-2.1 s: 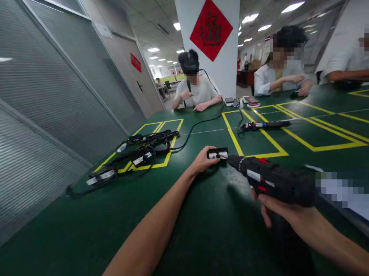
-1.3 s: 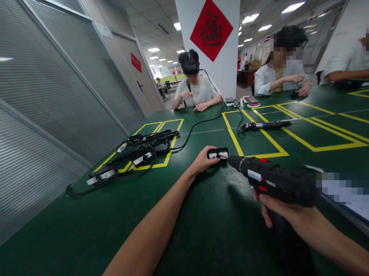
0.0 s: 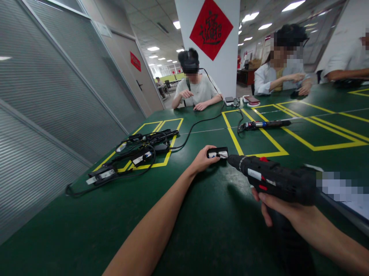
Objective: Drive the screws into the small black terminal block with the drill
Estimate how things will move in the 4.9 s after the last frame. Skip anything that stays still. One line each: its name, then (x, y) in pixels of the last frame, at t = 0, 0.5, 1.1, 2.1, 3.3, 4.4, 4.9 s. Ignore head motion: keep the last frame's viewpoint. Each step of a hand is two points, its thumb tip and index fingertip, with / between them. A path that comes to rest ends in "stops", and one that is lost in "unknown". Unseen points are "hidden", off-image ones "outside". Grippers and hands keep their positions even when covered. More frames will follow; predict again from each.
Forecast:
right hand: (260, 192)/(257, 204) (259, 193)/(257, 203) (259, 192)/(259, 209) (260, 192)/(257, 204) (261, 191)/(255, 196) stops

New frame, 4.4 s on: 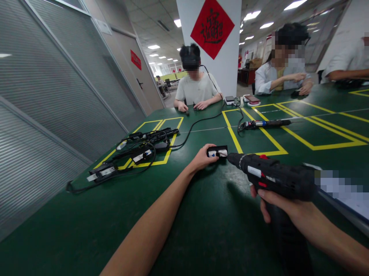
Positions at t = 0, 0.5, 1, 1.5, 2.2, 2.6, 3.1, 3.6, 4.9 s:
right hand: (260, 188)/(256, 195) (259, 187)/(255, 195) (260, 189)/(255, 202) (259, 188)/(257, 202) (258, 191)/(260, 212) (257, 190)/(254, 202) (257, 190)/(256, 206) (256, 189)/(262, 213) (259, 188)/(254, 202)

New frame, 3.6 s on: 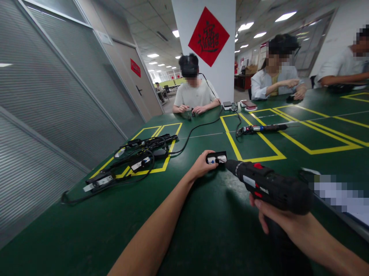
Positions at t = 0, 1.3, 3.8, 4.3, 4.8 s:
black and red cordless drill: (273, 188) (272, 187) (273, 195) stops
right hand: (256, 198)/(263, 223) (259, 197)/(254, 211) (262, 209)/(256, 213) stops

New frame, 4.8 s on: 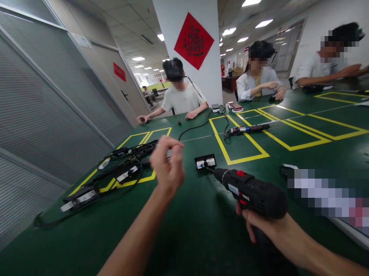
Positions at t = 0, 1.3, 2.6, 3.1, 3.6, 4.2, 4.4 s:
left hand: (184, 148)/(185, 142) (206, 166)/(206, 159) stops
right hand: (244, 208)/(240, 217) (241, 204)/(238, 212) (239, 204)/(236, 211) stops

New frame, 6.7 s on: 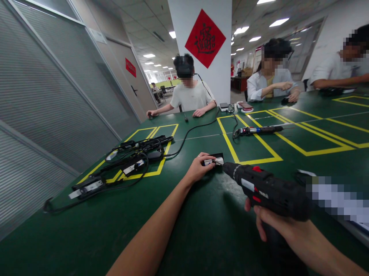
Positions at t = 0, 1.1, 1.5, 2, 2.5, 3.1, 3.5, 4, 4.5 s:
right hand: (256, 203)/(247, 208) (254, 204)/(262, 233) (255, 204)/(249, 210) (256, 203)/(250, 215) (255, 204)/(255, 222) (257, 203)/(253, 215) (255, 204)/(268, 234) (255, 203)/(251, 211) (256, 202)/(253, 212)

